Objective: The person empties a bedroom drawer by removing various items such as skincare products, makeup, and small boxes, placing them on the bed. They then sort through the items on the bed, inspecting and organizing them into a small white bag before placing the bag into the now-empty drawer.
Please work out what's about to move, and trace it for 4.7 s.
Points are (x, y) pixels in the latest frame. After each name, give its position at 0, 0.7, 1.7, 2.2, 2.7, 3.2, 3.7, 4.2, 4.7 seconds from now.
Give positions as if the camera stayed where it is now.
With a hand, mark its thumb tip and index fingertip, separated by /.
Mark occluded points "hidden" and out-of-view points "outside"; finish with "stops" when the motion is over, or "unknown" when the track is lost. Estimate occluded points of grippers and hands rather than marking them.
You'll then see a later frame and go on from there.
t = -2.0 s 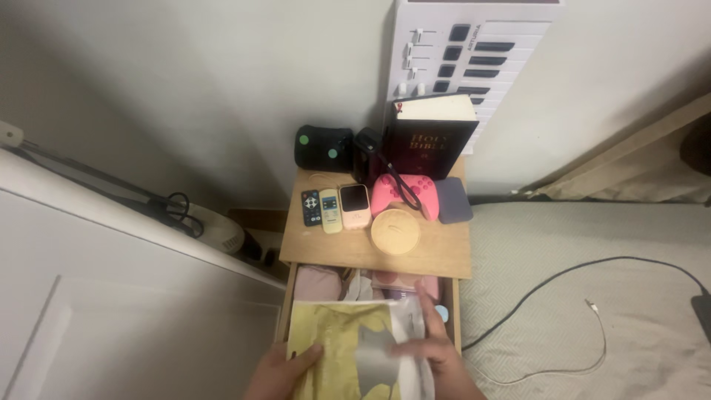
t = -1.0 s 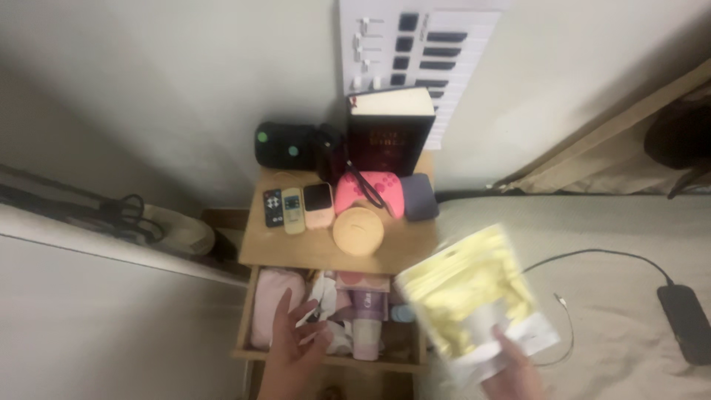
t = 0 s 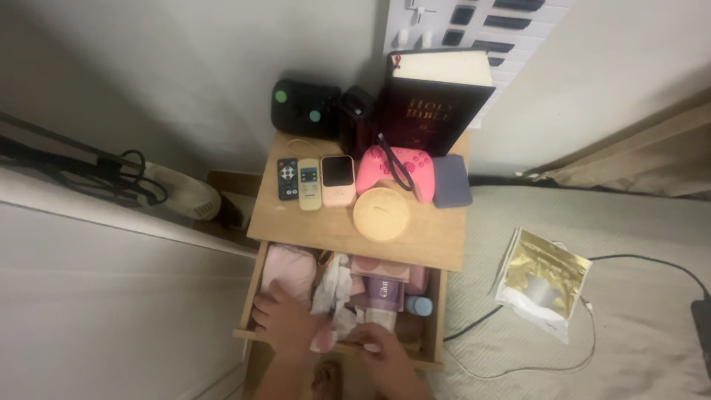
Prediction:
pink fabric pouch with orange clip: (287, 276) (293, 280) (291, 310) (385, 375) (531, 349) (535, 346) (542, 352) stops
purple skincare tube: (381, 302) (381, 302) (381, 302) (381, 302) (381, 302) (381, 302) (384, 302) (346, 328) (322, 316)
white plastic wrapper with pink and black print: (331, 296) (338, 299) (342, 295) (347, 283) (347, 283) (346, 288) (303, 283) (296, 294) (296, 294)
left hand: (326, 315)/(268, 283) (316, 304)/(265, 285) (285, 307)/(277, 287) (379, 368)/(395, 342) (343, 292)/(321, 266) (362, 309)/(366, 280) (321, 322)/(296, 288) (351, 339)/(348, 317) (312, 328)/(327, 323)
right hand: (357, 349)/(354, 328) (332, 378)/(325, 369) (340, 323)/(349, 321) (418, 392)/(403, 329) (565, 361)/(552, 338) (520, 354)/(572, 359) (371, 334)/(405, 288) (369, 343)/(369, 332) (399, 262)/(426, 257)

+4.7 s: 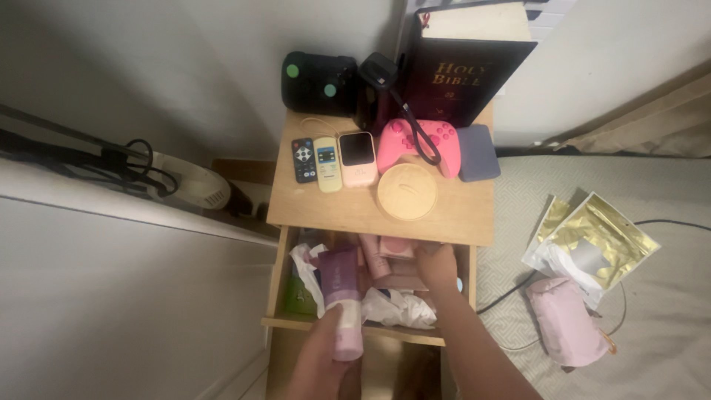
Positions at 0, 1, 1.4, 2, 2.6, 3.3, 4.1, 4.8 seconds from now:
purple skincare tube: (343, 302) (493, 337) (587, 285) (595, 294) stops
blush palette: (402, 253) (510, 291) (624, 275) (629, 315) stops
pink floral box: (402, 278) (402, 278) (402, 278) (402, 278) (401, 264) (414, 278) (522, 352) outside
left hand: (331, 314)/(346, 307) (452, 339)/(439, 313) (412, 325)/(405, 304) (403, 303)/(395, 278) (376, 337)/(366, 325) (360, 332)/(363, 313) (428, 329)/(419, 297) (409, 354)/(408, 314)
right hand: (413, 240)/(440, 233) (514, 315)/(489, 291) (604, 274)/(609, 251) (555, 296)/(554, 287) (407, 275)/(408, 272) (442, 286)/(431, 288) (519, 372)/(516, 353) outside

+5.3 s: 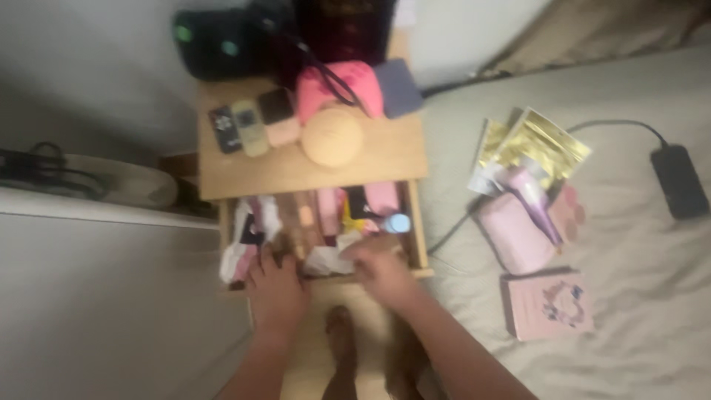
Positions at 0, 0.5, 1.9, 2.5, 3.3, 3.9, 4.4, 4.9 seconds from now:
white plastic wrapper with pink and black print: (250, 238) (251, 230) (306, 267) (338, 242) (551, 235) (608, 255) stops
crumpled white tissue: (331, 257) (331, 257) (338, 216) (372, 245) (534, 231) hidden hidden hidden
translucent orange makeup pouch: (300, 224) (300, 224) (300, 224) (300, 224) (300, 224) (291, 234) (288, 240) (344, 264)
left hand: (302, 280)/(290, 258) (253, 267)/(259, 244) (297, 288)/(287, 264) (318, 264)/(324, 223) (321, 230)/(313, 223) (330, 255)/(260, 244) (302, 236)/(279, 242) (360, 323)/(310, 261)
right hand: (358, 267)/(345, 255) (314, 256)/(323, 234) (364, 244)/(368, 236) (326, 310)/(329, 287) (557, 244)/(563, 241) (496, 271)/(540, 252) (391, 269)/(395, 243) (345, 275)/(349, 258)

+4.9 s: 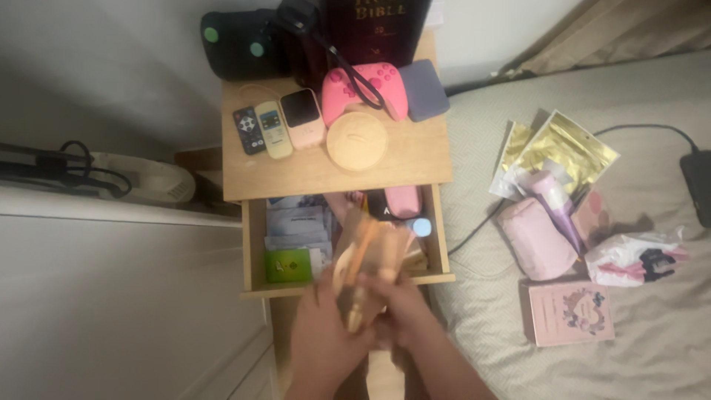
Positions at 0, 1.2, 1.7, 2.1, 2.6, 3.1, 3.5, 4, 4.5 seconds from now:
translucent orange makeup pouch: (368, 264) (585, 318) (580, 307) stops
stack of green and white sachets: (291, 262) (294, 255) (300, 250) (328, 251) (386, 246) (390, 251) (363, 252) (409, 258) (410, 260)
pale blue sachets: (295, 224) (295, 224) (295, 224) (295, 224) (307, 233) (308, 225) (331, 223) (382, 244) (381, 250)
blue face mask packet: (294, 202) (294, 202) (294, 202) (294, 202) (294, 202) (294, 202) (294, 202) (306, 221) (302, 232)
left hand: (378, 322)/(329, 260) (299, 247)/(298, 219) (309, 277)/(298, 256) (327, 242)/(313, 225) (310, 247)/(305, 220) (327, 247)/(303, 228) (342, 237)/(343, 228) (318, 214)/(283, 222) (285, 238)/(273, 232)
right hand: (363, 274)/(366, 257) (551, 320)/(568, 305) (397, 272)/(392, 249) (329, 252)/(339, 228) (394, 239)/(391, 239) (400, 241)/(392, 239) (364, 245)/(363, 239) (417, 257)/(411, 245) (412, 255)/(402, 251)

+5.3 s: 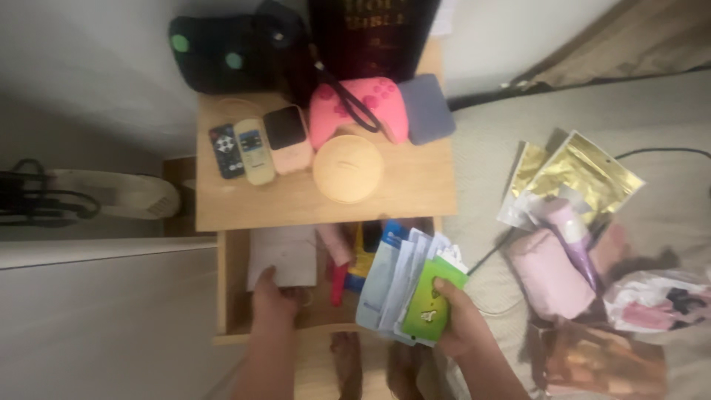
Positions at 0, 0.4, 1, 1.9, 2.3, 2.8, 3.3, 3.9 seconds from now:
stack of green and white sachets: (434, 298) (430, 301) (452, 315) (636, 182) (646, 220) (670, 184) stops
pale blue sachets: (404, 283) (400, 289) (419, 296) hidden hidden (668, 227) stops
blue face mask packet: (380, 276) (380, 283) (397, 293) (590, 171) (621, 217) (637, 233) stops
small flat white paper bag: (282, 257) (285, 257) (385, 323) (562, 170) (608, 205) (619, 208) stops
pink cylindrical bottle: (334, 244) (334, 244) (334, 244) (334, 244) (334, 244) (332, 242) (303, 254) (291, 276)
left hand: (272, 260)/(280, 256) (271, 262)/(266, 260) (390, 332)/(368, 301) (414, 294)/(397, 264) (396, 290)/(380, 260) (349, 245)/(321, 215) (304, 266)/(290, 260) (291, 315)/(287, 304)
right hand: (439, 284)/(421, 279) (435, 288)/(415, 281) (461, 292)/(435, 278) (650, 168)/(625, 161) (652, 224)/(625, 223) (420, 303)/(413, 289) (343, 250)/(381, 246) (330, 267)/(367, 245)

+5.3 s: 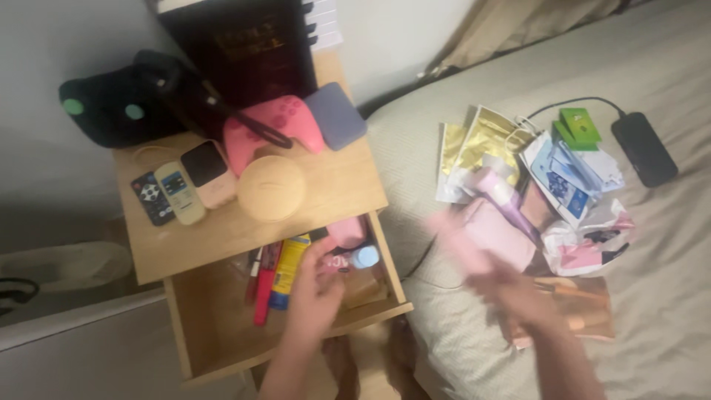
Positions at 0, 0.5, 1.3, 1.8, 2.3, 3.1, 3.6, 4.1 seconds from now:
pink cylindrical bottle: (461, 244) (552, 240) (548, 245) stops
pink oval case with black packet: (345, 231) (345, 231) (348, 238) (305, 269) (394, 280) (424, 179) (427, 173) (429, 171)
light blue bottle: (363, 258) (363, 258) (353, 266) (379, 272) (453, 244) (489, 152) (513, 164) (516, 173)
left hand: (339, 280)/(327, 241) (341, 270)/(314, 243) (349, 216)/(308, 216) (297, 279)/(296, 273) (382, 296)/(369, 263) (413, 182)/(396, 161) (426, 192)/(396, 166) (340, 282)/(329, 272)
right hand: (467, 278)/(463, 260) (518, 236)/(549, 238) (362, 294)/(354, 283) (384, 280)/(389, 260) (442, 252)/(451, 232) (484, 134)/(492, 114) (491, 184)/(485, 167) (412, 255)/(397, 240)

